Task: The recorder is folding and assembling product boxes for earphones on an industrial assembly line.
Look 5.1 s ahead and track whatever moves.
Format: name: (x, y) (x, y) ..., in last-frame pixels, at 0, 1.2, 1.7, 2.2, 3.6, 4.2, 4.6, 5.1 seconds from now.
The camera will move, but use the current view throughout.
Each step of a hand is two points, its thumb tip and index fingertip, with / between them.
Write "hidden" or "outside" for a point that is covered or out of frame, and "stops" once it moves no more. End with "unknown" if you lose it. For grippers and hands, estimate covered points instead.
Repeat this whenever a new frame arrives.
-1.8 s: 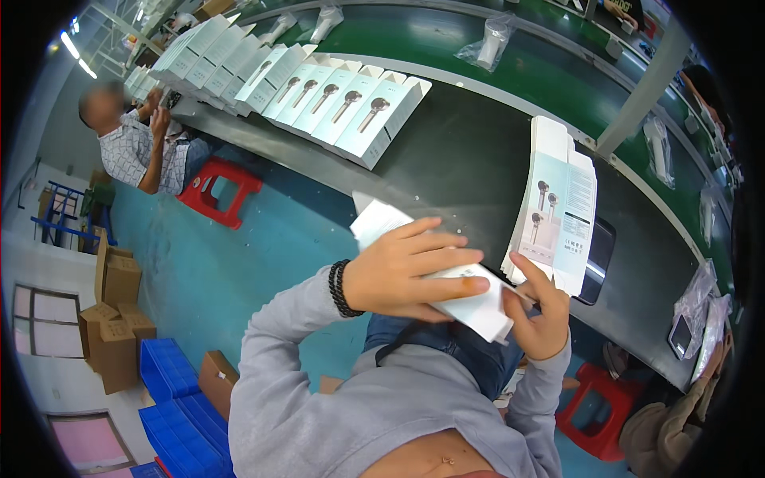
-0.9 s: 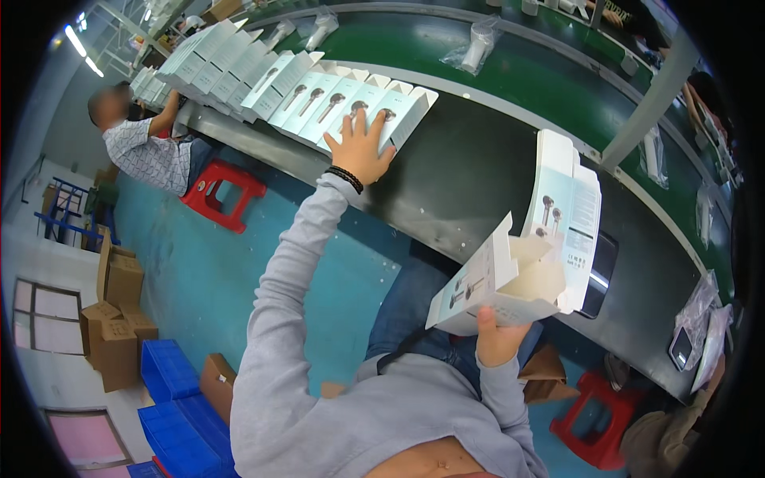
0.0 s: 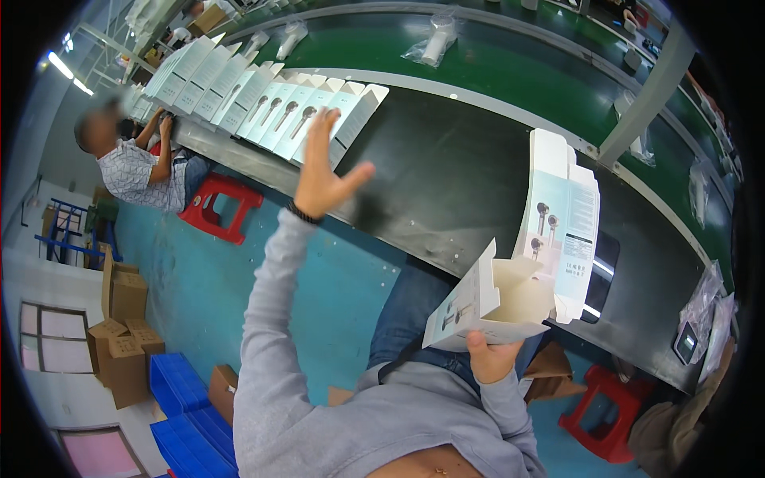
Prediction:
white and mint product box: (490, 305) (460, 310) (435, 312) (425, 307) (212, 88) stops
white and mint product box: (562, 227) (562, 227) (562, 227) (562, 227) (553, 232) (481, 301) (423, 302) (470, 312)
left hand: (369, 173)/(334, 115) (464, 329)/(455, 290) (454, 381)/(424, 334) (434, 382)/(385, 303) (234, 123)/(195, 122) (485, 365)/(508, 400) (426, 375)/(489, 369) (466, 326)/(421, 251)
right hand: (467, 334)/(506, 290) (490, 331)/(495, 290) (448, 316)/(459, 304) (418, 346)/(454, 278) (513, 331)/(533, 292) (512, 441)/(511, 391) (500, 356)/(512, 336) (463, 345)/(482, 312)

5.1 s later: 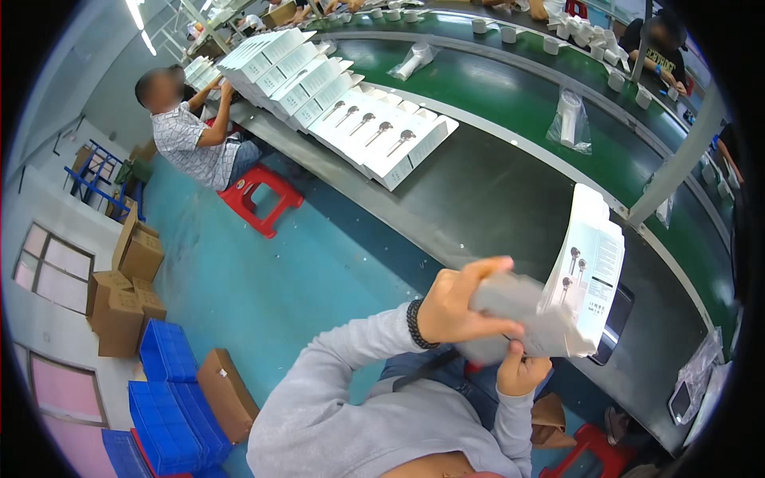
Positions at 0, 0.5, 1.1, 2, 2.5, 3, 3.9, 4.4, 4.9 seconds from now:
white and mint product box: (516, 317) (515, 288) (506, 297) (492, 323) (481, 328) (463, 325) (291, 68) stops
white and mint product box: (588, 269) (588, 269) (588, 269) (588, 269) (588, 269) (588, 269) (588, 269) (581, 274) (536, 292)
left hand: (515, 324)/(503, 255) (476, 300)/(439, 236) (484, 351)/(485, 267) (492, 328)/(501, 289) (481, 390)/(498, 322) (463, 360)/(507, 292) (275, 82)/(241, 86) (348, 114)/(305, 92) (534, 339)/(560, 376)
right hand: (503, 346)/(520, 323) (507, 328)/(524, 308) (487, 362)/(544, 299) (513, 343)/(525, 315) (486, 328)/(492, 324) (448, 352)/(491, 299) (540, 335)/(555, 310) (540, 358)/(565, 323) (576, 408)/(582, 390)

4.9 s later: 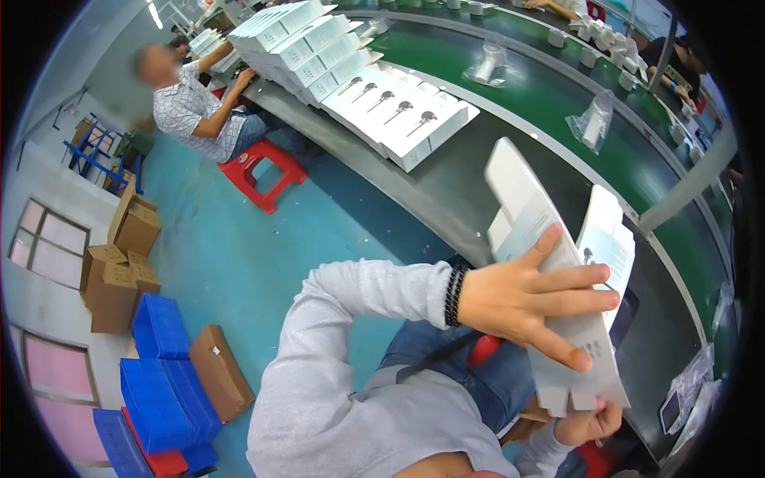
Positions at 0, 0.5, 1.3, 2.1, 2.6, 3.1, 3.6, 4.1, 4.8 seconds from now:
white and mint product box: (556, 287) (496, 303) (478, 310) (511, 319) (523, 319) (505, 314) (477, 307) (275, 28) (301, 23)
white and mint product box: (606, 245) (606, 245) (606, 245) (606, 245) (606, 245) (606, 245) (606, 245) (606, 245) (597, 269)
left hand: (556, 333)/(586, 371) (494, 344)/(541, 343) (454, 341)/(513, 265) (504, 330)/(523, 293) (506, 323)/(522, 279) (492, 378)/(518, 308) (468, 347)/(502, 284) (254, 39)/(222, 39) (323, 56)/(273, 44)
right hand: (587, 403)/(591, 386) (542, 345)/(562, 325) (493, 331)/(492, 303) (505, 347)/(528, 308) (530, 338)/(543, 314) (493, 319)/(504, 305) (465, 347)/(503, 276) (601, 349)/(612, 300) (570, 355)/(582, 334)

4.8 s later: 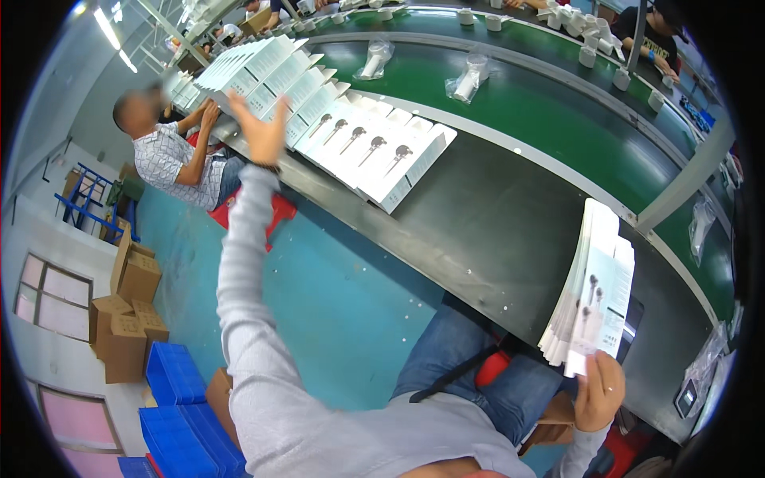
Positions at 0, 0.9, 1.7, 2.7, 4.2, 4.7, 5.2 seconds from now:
white and mint product box: (600, 296) (526, 371) (505, 341) (505, 367) (312, 120) (314, 113) (325, 117)
white and mint product box: hidden (596, 291) (596, 291) (596, 291) (596, 291) (596, 291) (621, 295)
left hand: (285, 100)/(233, 93) (488, 382)/(525, 352) (490, 396)/(502, 295) (493, 371)/(507, 363) (287, 154)/(250, 137) (293, 131)/(257, 137) (395, 177)/(332, 131)
right hand: (577, 382)/(587, 360) (593, 417)/(576, 349) (541, 377)/(555, 326) (528, 386)/(542, 355) (577, 380)/(615, 334) (556, 372)/(591, 336) (610, 392)/(626, 376)

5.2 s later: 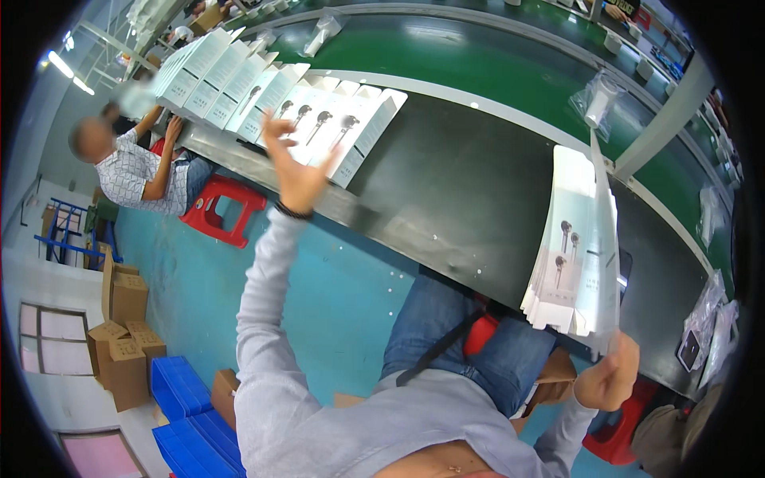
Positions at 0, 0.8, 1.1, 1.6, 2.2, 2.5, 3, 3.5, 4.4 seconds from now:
white and mint product box: (605, 245) (473, 336) (481, 329) (485, 295) (479, 312) (494, 319) (491, 341) (474, 330) (248, 84)
left hand: (343, 147)/(272, 111) (444, 373)/(515, 363) (455, 367)/(521, 355) (498, 302)/(459, 230) (471, 360)/(439, 245) (481, 375)/(482, 319) (487, 343)/(497, 318) (486, 382)/(472, 351) (213, 135)/(168, 122)
right hand: (604, 352)/(620, 334) (542, 354)/(563, 300) (530, 349)/(539, 308) (500, 325)/(513, 309) (503, 360)/(536, 282) (468, 361)/(518, 283) (521, 359)/(527, 308) (473, 326)/(479, 317) (541, 328)/(568, 280)

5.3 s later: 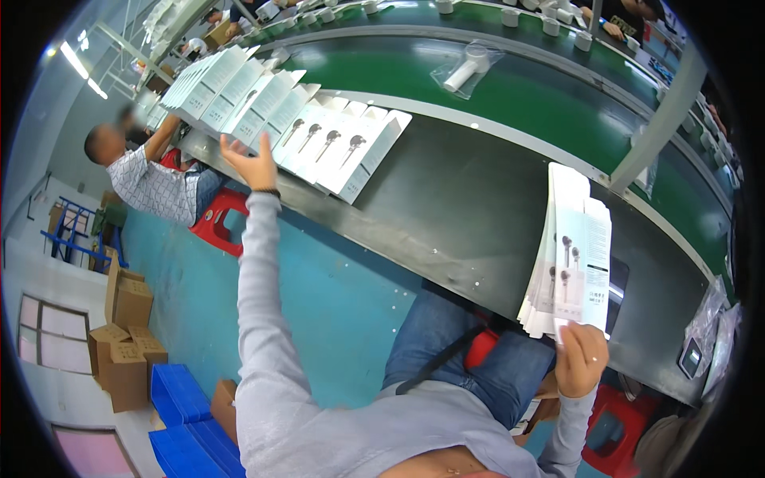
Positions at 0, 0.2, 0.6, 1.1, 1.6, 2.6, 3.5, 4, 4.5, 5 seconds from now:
white and mint product box: (580, 257) (583, 258) (466, 301) (506, 338) (504, 330) (491, 350) (480, 348) (370, 256) (241, 90) (244, 91)
left hand: (268, 137)/(225, 139) (437, 270)/(404, 201) (466, 356)/(518, 355) (485, 345)/(503, 292) (466, 357)/(470, 276) (485, 389)/(511, 327) (480, 408)/(477, 346) (305, 278)/(278, 206) (228, 109)/(190, 112) (265, 118)/(215, 111)
right hand: (555, 347)/(570, 328) (609, 377)/(609, 352) (544, 353)/(553, 324) (525, 379)/(542, 320) (527, 348)/(517, 334) (470, 388)/(508, 331) (475, 354)/(496, 311) (498, 380)/(540, 308) (554, 336)/(584, 301) (563, 352)/(571, 332)

